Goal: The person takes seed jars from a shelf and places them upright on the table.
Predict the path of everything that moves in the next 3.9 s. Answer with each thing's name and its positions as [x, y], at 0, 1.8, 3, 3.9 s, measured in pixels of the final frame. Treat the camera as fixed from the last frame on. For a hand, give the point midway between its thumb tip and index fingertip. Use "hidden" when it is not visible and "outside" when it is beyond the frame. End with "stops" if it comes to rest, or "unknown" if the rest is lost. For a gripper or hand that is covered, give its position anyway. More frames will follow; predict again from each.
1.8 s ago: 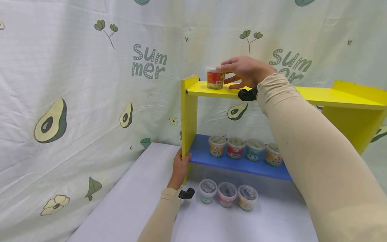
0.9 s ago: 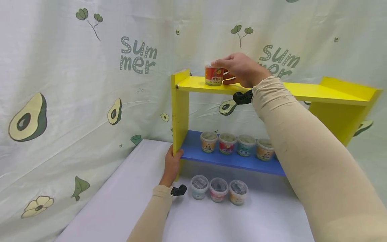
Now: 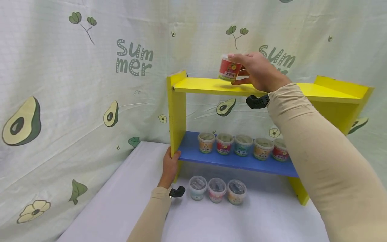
red-label seed jar: [229, 69] [288, 90] [279, 151] [274, 175]
right hand: [229, 58] [301, 77] [287, 143] [281, 167]

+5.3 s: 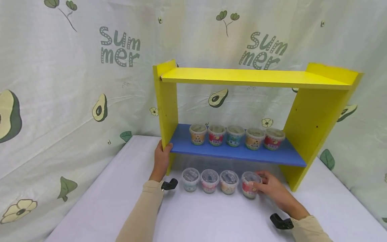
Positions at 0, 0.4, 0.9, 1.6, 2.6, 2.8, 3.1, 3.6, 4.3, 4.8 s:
right hand: [256, 180] [254, 181] [253, 181] [259, 177] [287, 157] [287, 151] [286, 147] [289, 143] [284, 131] [280, 133]

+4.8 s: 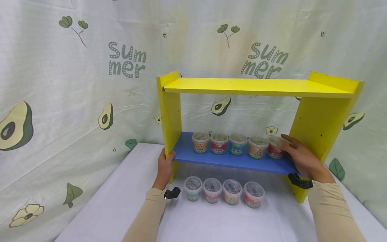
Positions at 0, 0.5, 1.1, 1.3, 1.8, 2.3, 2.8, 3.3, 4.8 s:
red-label seed jar: [276, 148] [277, 148] [283, 149] [285, 150] [286, 157] [288, 166] [287, 177] [285, 186] [277, 194]
right hand: [283, 140] [284, 142] [293, 142] [294, 143] [295, 151] [297, 160] [296, 170] [293, 180] [283, 190]

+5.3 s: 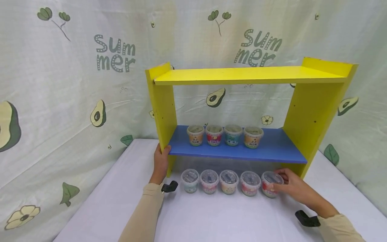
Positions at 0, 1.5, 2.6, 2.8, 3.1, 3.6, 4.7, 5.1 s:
right hand: [277, 180] [282, 174] [282, 151] [281, 147] [280, 143] [271, 137] [261, 132] [260, 131]

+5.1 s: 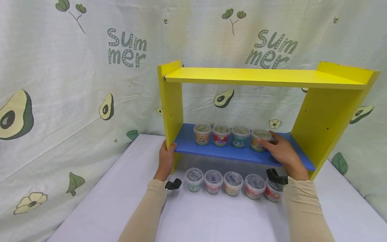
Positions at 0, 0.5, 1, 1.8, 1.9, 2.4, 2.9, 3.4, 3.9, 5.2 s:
orange-label seed jar: [261, 140] [262, 141] [270, 141] [262, 144] [261, 145] [246, 152] [231, 159] [210, 177] [197, 192] [194, 197]
right hand: [268, 134] [265, 135] [276, 137] [268, 142] [267, 143] [251, 149] [234, 155] [212, 174] [198, 190] [191, 196]

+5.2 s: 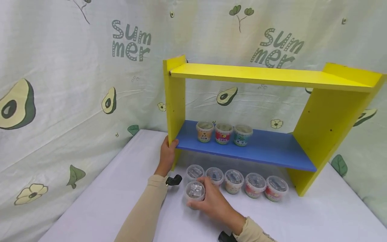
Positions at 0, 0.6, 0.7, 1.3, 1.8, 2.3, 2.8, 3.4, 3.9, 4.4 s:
right hand: [192, 193] [192, 194] [194, 194] [192, 192] [193, 192] [194, 191] [203, 183] [239, 155] [261, 143] [256, 133]

